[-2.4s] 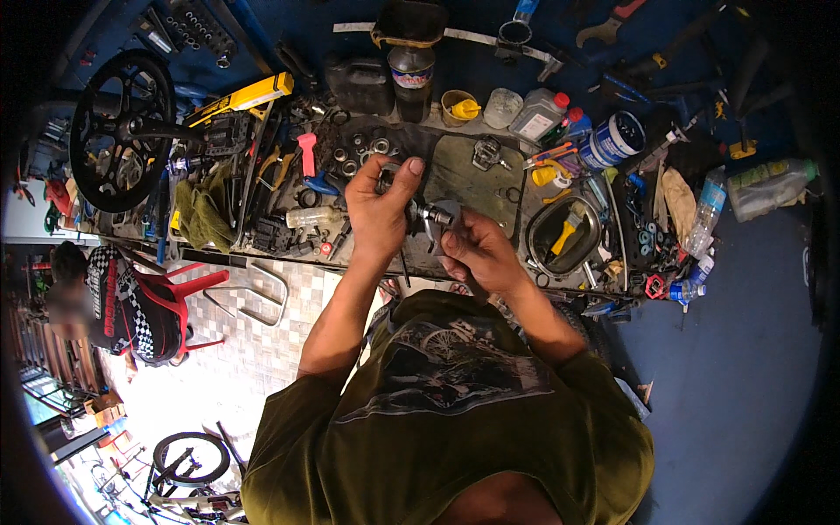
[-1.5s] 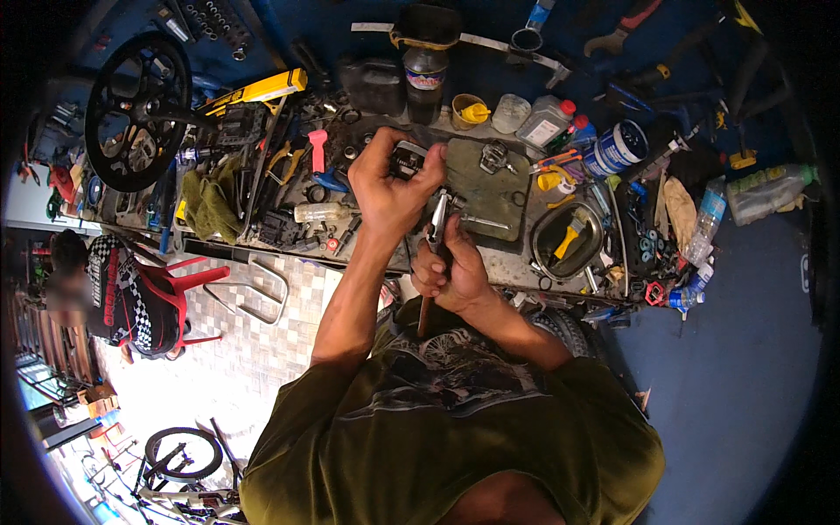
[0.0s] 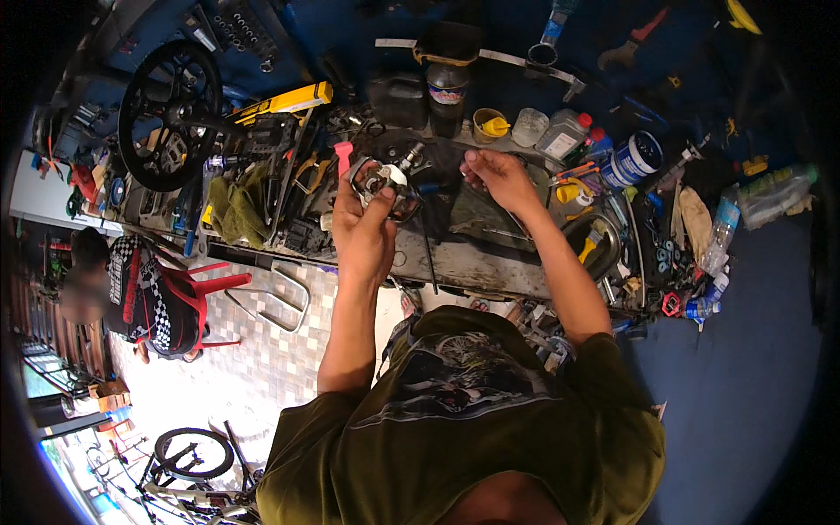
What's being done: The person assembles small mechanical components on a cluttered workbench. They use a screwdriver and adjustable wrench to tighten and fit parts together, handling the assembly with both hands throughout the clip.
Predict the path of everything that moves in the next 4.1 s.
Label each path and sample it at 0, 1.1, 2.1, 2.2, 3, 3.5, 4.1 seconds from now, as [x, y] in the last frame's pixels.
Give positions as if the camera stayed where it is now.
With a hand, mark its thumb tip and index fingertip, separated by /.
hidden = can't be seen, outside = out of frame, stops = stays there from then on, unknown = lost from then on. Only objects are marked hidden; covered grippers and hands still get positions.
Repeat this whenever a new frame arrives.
clipless bicycle pedal: [385, 188] [405, 214] [421, 255] [421, 254] [434, 233] [446, 232] [452, 226]
left hand: [389, 191]/[371, 165] [408, 233]/[402, 192] [426, 250]/[428, 224] [428, 249]/[430, 223] [434, 230]/[443, 209] [441, 230]/[450, 208] [444, 232]/[452, 202]
right hand: [469, 158]/[466, 171] [458, 232]/[467, 209] [462, 267]/[468, 250] [462, 265]/[469, 249] [475, 244]/[483, 235] [486, 241]/[492, 229] [492, 237]/[498, 222]

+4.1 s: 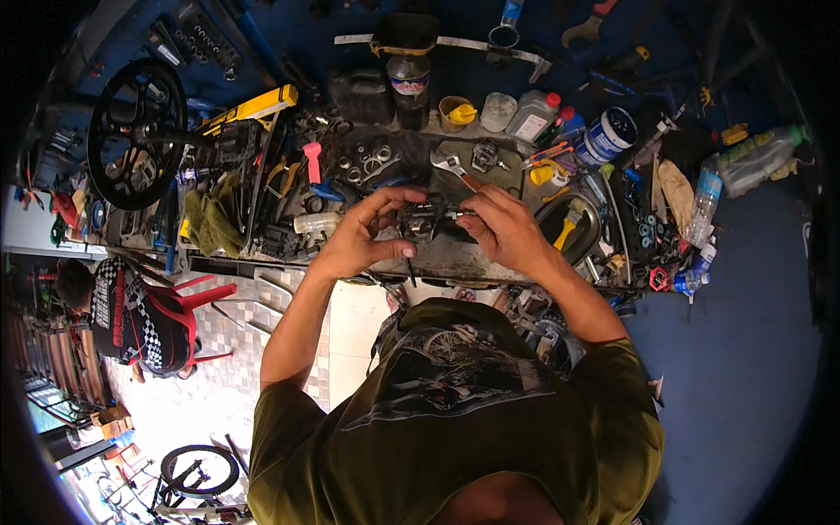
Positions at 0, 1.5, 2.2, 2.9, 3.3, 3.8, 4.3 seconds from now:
clipless bicycle pedal: [420, 217] [423, 240] [400, 241] [398, 238] [380, 230] [385, 225] [388, 225]
left hand: [410, 224]/[417, 193] [420, 256]/[433, 236] [420, 254]/[414, 230] [422, 249]/[407, 223] [408, 211]/[394, 221] stops
right hand: [462, 225]/[467, 209] [457, 223]/[467, 244] [436, 253]/[446, 250] [442, 243]/[448, 248] [432, 250]/[439, 237] [441, 254]/[445, 243] [443, 256]/[448, 246]

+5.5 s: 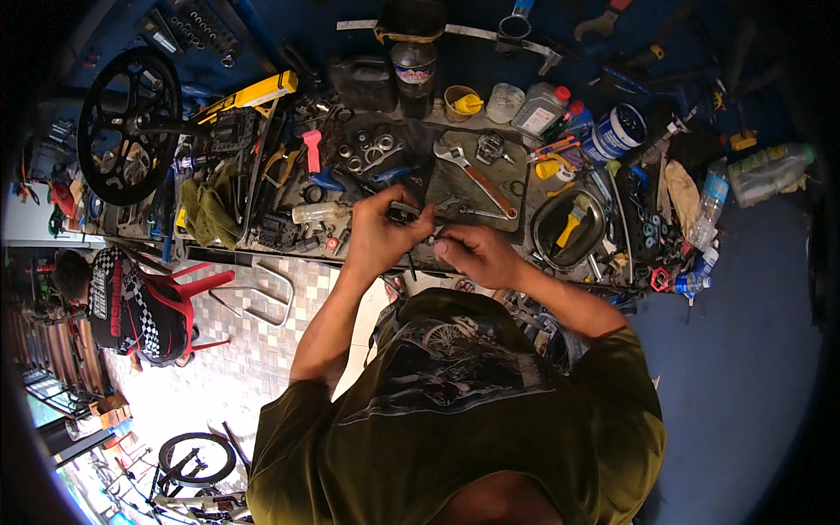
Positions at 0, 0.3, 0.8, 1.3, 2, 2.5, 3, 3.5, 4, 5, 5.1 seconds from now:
clipless bicycle pedal: [406, 215] [406, 218] [390, 222] [326, 259] [294, 252] [344, 232] [365, 224] [330, 213] [341, 219] [316, 202] [315, 201]
blue T-handle hex key: [403, 224] [403, 224] [403, 224] [403, 224] [427, 208] [443, 165] [480, 168] [468, 178] [467, 177] [464, 189] [462, 187]
left hand: [431, 208]/[414, 207] [432, 214]/[416, 210] [416, 217]/[399, 215] [329, 234]/[331, 242] [281, 230]/[288, 229] [332, 205]/[340, 203] [363, 196]/[362, 198] [346, 194]/[337, 199] [352, 188]/[345, 193] [328, 177]/[323, 186] [327, 176]/[322, 185]
right hand: [441, 246]/[448, 249] [444, 239]/[447, 260] [427, 253]/[432, 265] [381, 251]/[382, 221] [422, 174]/[423, 165] [492, 141]/[500, 108] [547, 143]/[553, 109] [578, 161]/[582, 126] [573, 162]/[577, 134] [565, 166]/[558, 153] [563, 170]/[558, 152]

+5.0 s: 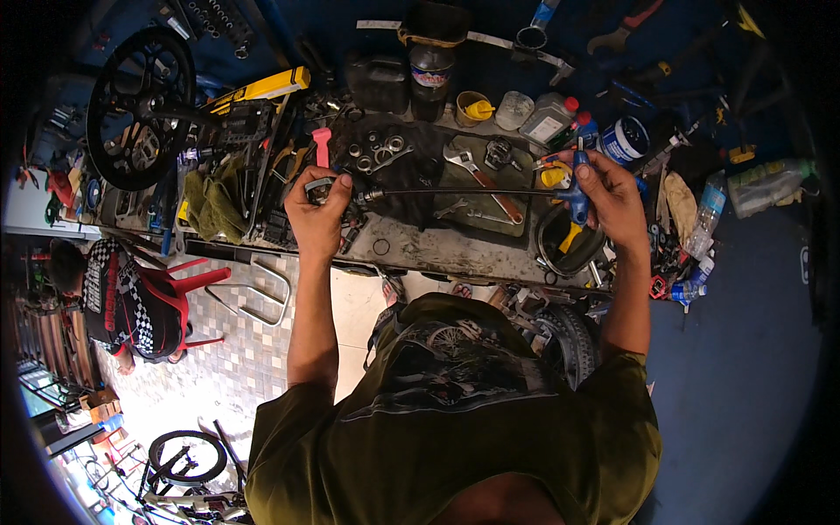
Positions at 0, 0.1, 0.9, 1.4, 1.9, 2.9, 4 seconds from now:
clipless bicycle pedal: [332, 198] [331, 197] [334, 191] [414, 200] hidden hidden hidden
clipless bicycle pedal: [499, 155] [499, 155] [499, 155] [499, 154] [495, 160] [444, 202] [455, 201]
blue T-handle hex key: [486, 192] [485, 190] [474, 174] [457, 172] stops
left hand: [346, 174]/[340, 182] [345, 172]/[339, 181] [352, 168]/[343, 172] [422, 199]/[407, 181] [447, 179]/[435, 169] [458, 209]/[453, 194] [464, 211]/[463, 188]
right hand: [577, 175]/[570, 162] [576, 178]/[570, 161] [534, 171]/[527, 179] [517, 170]/[521, 158] [517, 168]/[518, 161] [484, 223]/[486, 203] [484, 209]/[480, 214]

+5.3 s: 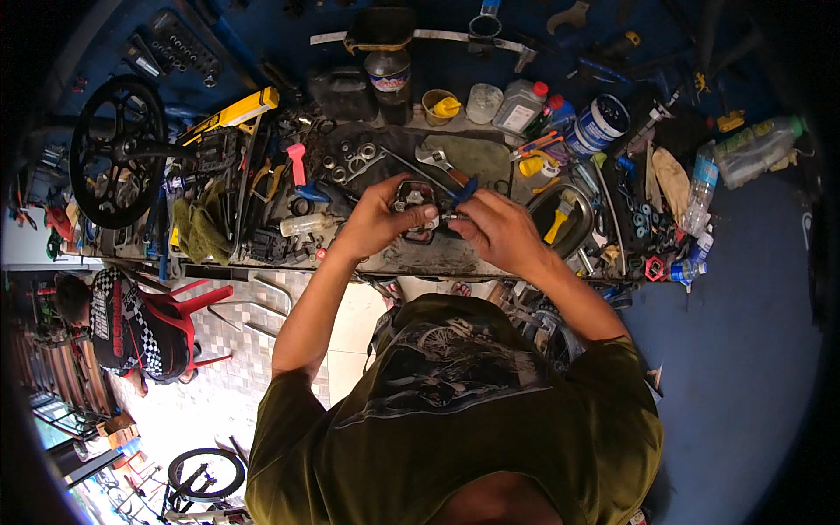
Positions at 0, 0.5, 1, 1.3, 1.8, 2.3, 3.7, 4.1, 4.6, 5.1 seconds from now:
clipless bicycle pedal: hidden hidden [387, 220] [378, 192] [449, 200] [455, 219] [445, 215] [438, 213] [442, 210] [457, 217]
clipless bicycle pedal: [417, 210] [450, 171] [471, 149] stops
left hand: [435, 215]/[432, 195] [415, 204]/[407, 171] [385, 222]/[392, 193] [382, 191]/[377, 176] [403, 201]/[397, 179] [409, 233]/[402, 215] [401, 211]/[395, 218] [390, 207]/[387, 215] [395, 204]/[392, 203] [412, 209]/[407, 203]
right hand: [455, 221]/[462, 213] [486, 159]/[489, 186] [492, 149]/[502, 148] [465, 175]/[470, 163] [445, 198]/[439, 204] [448, 208]/[444, 216] [461, 218]/[443, 194] [453, 236]/[451, 186] [461, 199]/[458, 172] [463, 188]/[449, 196]

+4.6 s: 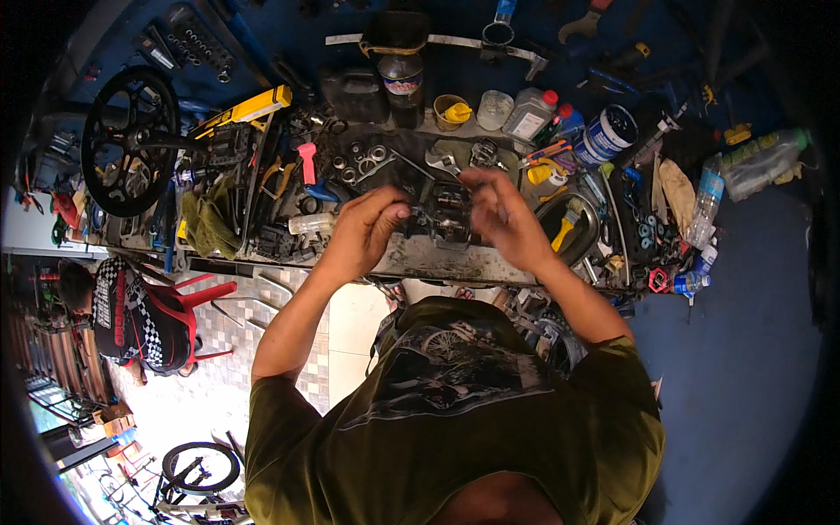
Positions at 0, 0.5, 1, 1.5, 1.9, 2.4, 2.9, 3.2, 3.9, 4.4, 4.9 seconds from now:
clipless bicycle pedal: [450, 214] [465, 222] [452, 214] [450, 223] [444, 233] [399, 243] [382, 219] [381, 214] [384, 203] stops
adjustable wrench with orange handle: [461, 176] [461, 176] [461, 176] [461, 176] [461, 176] [461, 176] [463, 178] [469, 156] [458, 253] stops
left hand: [405, 207]/[401, 206] [421, 212]/[416, 206] [410, 198]/[404, 210] [416, 200]/[408, 210] [421, 214]/[412, 216] [377, 212]/[388, 213] [374, 199]/[376, 193] [374, 190]/[380, 187] [382, 182]/[382, 183] [378, 188]/[379, 189] [387, 188]/[387, 190]
right hand: [469, 203]/[467, 177] [471, 193]/[457, 200] [467, 226]/[456, 195] [457, 220]/[455, 184] [446, 238]/[452, 210] [432, 253]/[434, 239] [458, 186]/[463, 165] [453, 152]/[469, 142] [449, 235]/[438, 239] [445, 242]/[429, 243] [443, 242]/[430, 244]

